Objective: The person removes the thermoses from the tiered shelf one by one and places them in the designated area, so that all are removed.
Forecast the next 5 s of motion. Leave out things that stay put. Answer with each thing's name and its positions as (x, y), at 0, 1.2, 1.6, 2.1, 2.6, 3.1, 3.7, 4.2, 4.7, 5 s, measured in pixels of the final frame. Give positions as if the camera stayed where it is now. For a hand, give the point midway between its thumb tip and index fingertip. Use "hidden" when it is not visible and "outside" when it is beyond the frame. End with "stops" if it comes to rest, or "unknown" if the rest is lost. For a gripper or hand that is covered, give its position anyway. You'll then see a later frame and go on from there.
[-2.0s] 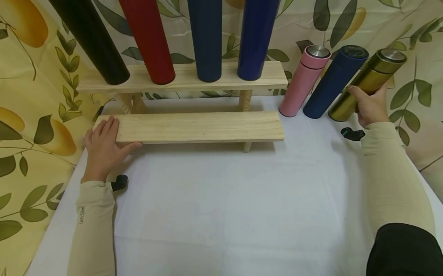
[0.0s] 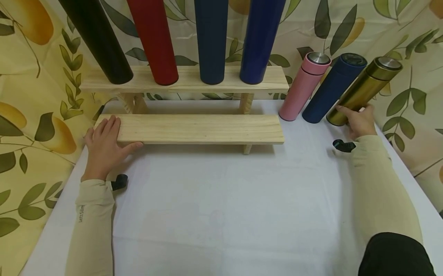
right hand: (355, 101) (416, 52) (397, 31) (358, 13) (311, 16) (293, 19) (282, 26) (276, 29) (271, 30) (268, 28)

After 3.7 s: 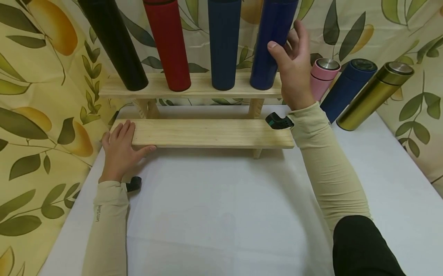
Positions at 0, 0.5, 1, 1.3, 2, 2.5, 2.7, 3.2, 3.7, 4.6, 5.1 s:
glossy royal blue thermos: (273, 40) (274, 40) (274, 39) (274, 39) (274, 40) (276, 39) (279, 39) (292, 37) (318, 34) (353, 44) (349, 58)
right hand: (292, 34) (286, 37) (281, 38) (277, 36) (273, 40) (276, 41) (277, 42) (288, 40) (311, 34) (347, 47) (340, 65)

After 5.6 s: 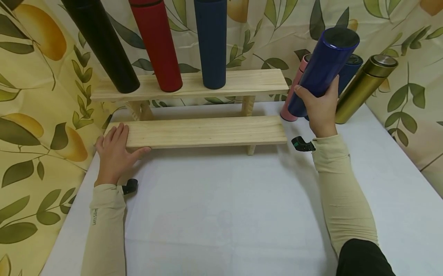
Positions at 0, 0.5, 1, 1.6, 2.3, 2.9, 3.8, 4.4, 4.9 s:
glossy royal blue thermos: (321, 71) (315, 81) (311, 90) (310, 97) (308, 103) stops
right hand: (317, 75) (312, 84) (310, 91) (309, 97) (307, 104) (308, 104) (314, 103) (340, 85) (354, 67)

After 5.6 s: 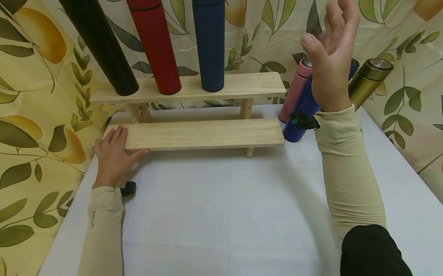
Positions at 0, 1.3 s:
right hand: (331, 22) outside

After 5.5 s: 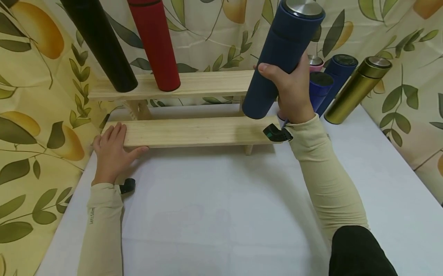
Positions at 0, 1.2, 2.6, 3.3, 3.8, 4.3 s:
matte navy thermos with silver lid: (281, 57) (323, 88) hidden (352, 97) (344, 104) (341, 105)
right hand: (278, 52) (321, 79) unknown

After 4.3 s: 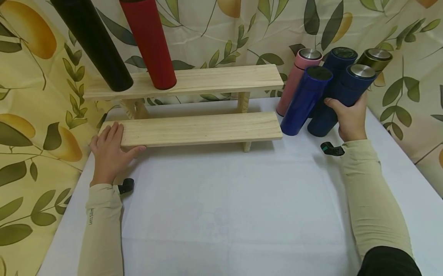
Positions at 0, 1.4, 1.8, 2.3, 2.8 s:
right hand: (345, 89) (375, 74) (393, 62) (365, 51) (317, 53)

